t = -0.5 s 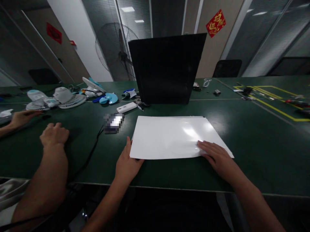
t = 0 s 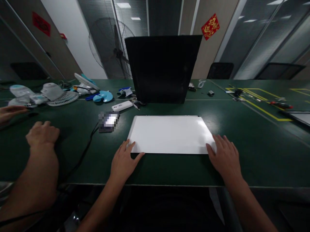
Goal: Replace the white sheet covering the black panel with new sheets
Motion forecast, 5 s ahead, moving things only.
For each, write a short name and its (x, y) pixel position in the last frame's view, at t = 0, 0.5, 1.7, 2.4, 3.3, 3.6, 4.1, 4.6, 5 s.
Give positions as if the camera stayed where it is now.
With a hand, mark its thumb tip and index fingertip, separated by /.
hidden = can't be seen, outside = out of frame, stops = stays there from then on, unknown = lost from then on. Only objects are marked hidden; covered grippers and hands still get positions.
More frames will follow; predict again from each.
black flat panel: (168, 138) (168, 138) (176, 142) (227, 144) (159, 134) (157, 132) (168, 135) stops
glossy white sheet: (169, 134) (168, 134) (176, 136) (255, 144) (259, 135) (256, 133) (170, 131) (160, 131) (162, 132)
left hand: (141, 152)/(134, 144) (141, 152)/(135, 143) (171, 145)/(172, 143) (223, 129)/(217, 130) (157, 147)/(157, 147) (158, 151)/(163, 153) (135, 147)/(125, 136) (138, 149)/(134, 139) (137, 150)/(131, 139)
right hand: (208, 146)/(212, 136) (204, 146)/(209, 138) (230, 161)/(232, 152) (240, 156)/(233, 144) (258, 144)/(262, 140) (260, 142)/(264, 140) (193, 145)/(187, 136) (192, 137)/(193, 126) (198, 140)/(202, 134)

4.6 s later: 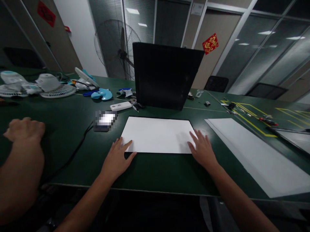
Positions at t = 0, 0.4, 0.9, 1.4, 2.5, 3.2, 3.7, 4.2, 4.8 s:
glossy white sheet: (158, 135) (159, 137) (165, 138) (165, 138) hidden hidden hidden hidden hidden
translucent white sheet: (249, 151) (249, 151) (249, 151) (239, 144) (160, 137) (166, 139) stops
translucent white sheet: hidden hidden hidden (258, 150) (258, 150) (258, 150) (254, 150) (253, 149) (189, 132)
left hand: (134, 152)/(130, 141) (133, 153)/(127, 141) (134, 154)/(130, 142) (136, 153)/(130, 143) (136, 152)/(124, 134) (139, 157)/(135, 147) (138, 154)/(135, 145) stops
right hand: (188, 144)/(189, 133) (194, 148)/(197, 142) (249, 156)/(264, 156) (257, 163)/(256, 166) (201, 163)/(187, 157) (246, 159)/(261, 157) (249, 165)/(255, 163) (246, 164)/(254, 164) (217, 159)/(213, 152)

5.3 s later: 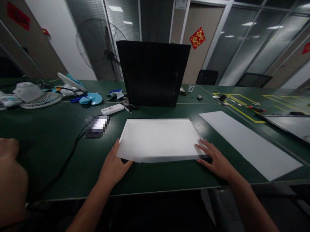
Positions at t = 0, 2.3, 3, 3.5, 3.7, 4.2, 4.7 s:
translucent white sheet: (245, 140) hidden (161, 138) (162, 138) (160, 138) (160, 138) (162, 136)

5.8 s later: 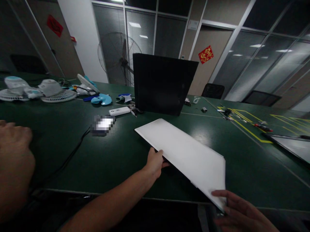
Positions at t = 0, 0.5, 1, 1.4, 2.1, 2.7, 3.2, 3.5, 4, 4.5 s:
black flat panel: (183, 157) (206, 180) (214, 177) (212, 168) (169, 146) (160, 142) stops
translucent white sheet: (254, 158) (254, 158) (254, 158) (254, 158) (254, 158) (254, 158) (254, 158) (254, 158) (254, 158) (219, 150)
translucent white sheet: (185, 152) (220, 166) (237, 164) (246, 161) (256, 157) (203, 138) (160, 140) stops
left hand: (164, 151)/(161, 147) (190, 145)/(186, 144) (203, 143)/(199, 142) (202, 141)/(198, 141) (153, 149)/(152, 146) (155, 161)/(160, 162) (146, 163)/(149, 150) (137, 161)/(139, 151) (136, 158)/(131, 147) (136, 159)/(133, 148)
right hand: (224, 204)/(215, 194) (212, 180)/(208, 164) (219, 163)/(218, 155) (217, 162)/(217, 153) (247, 164)/(241, 157) (207, 163)/(196, 155) (191, 159)/(179, 158) (190, 161)/(184, 152) (199, 167)/(202, 156) unknown

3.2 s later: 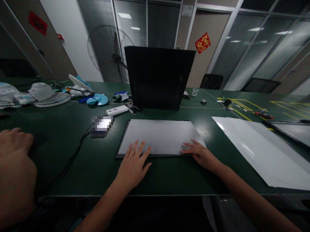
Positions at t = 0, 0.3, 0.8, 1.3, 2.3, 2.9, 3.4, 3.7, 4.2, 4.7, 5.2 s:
translucent white sheet: hidden hidden hidden hidden (256, 147) (256, 147) (256, 147) (255, 147) (210, 133) (162, 138) (163, 139)
translucent white sheet: (259, 148) (259, 148) (259, 148) (223, 142) (174, 135) (163, 139) (163, 139) (163, 139) (163, 139) hidden hidden
left hand: (149, 161)/(151, 148) (139, 160)/(140, 149) (138, 157)/(133, 147) (138, 157)/(134, 147) (137, 157)/(127, 142) (138, 158)/(134, 145) (140, 158)/(135, 150) (139, 159)/(135, 150) (139, 159)/(135, 150) (139, 156)/(122, 139) (139, 158)/(136, 150)
right hand: (193, 153)/(181, 153) (193, 155)/(186, 147) (202, 160)/(204, 150) unknown

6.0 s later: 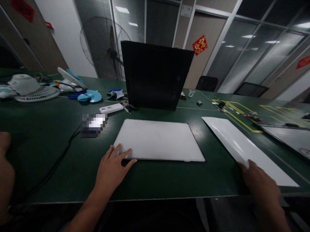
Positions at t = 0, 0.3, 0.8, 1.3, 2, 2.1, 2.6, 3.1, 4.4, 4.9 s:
black flat panel: (158, 141) (158, 141) (158, 141) (158, 141) (158, 141) (158, 141) (160, 140) (161, 145) (217, 161) (165, 148)
glossy white sheet: (240, 145) (218, 136) (160, 141) (160, 141) (159, 140) (159, 140) (160, 138) (162, 143) (244, 150) (246, 146)
left hand: (133, 160)/(130, 150) (133, 159)/(126, 147) (129, 154)/(107, 139) (120, 158)/(124, 150) (129, 158)/(125, 148) (129, 158)/(125, 148) (128, 157)/(125, 148) (165, 160)/(166, 163) (209, 145)/(206, 146) (154, 153)/(154, 150)
right hand: (240, 165)/(245, 160) (230, 160)/(232, 156) (196, 163)/(192, 151) (196, 162)/(193, 150) (194, 158)/(196, 146) (194, 156)/(196, 145) (205, 149)/(206, 140) (212, 158)/(215, 148) (228, 161)/(224, 151) (237, 154)/(242, 149)

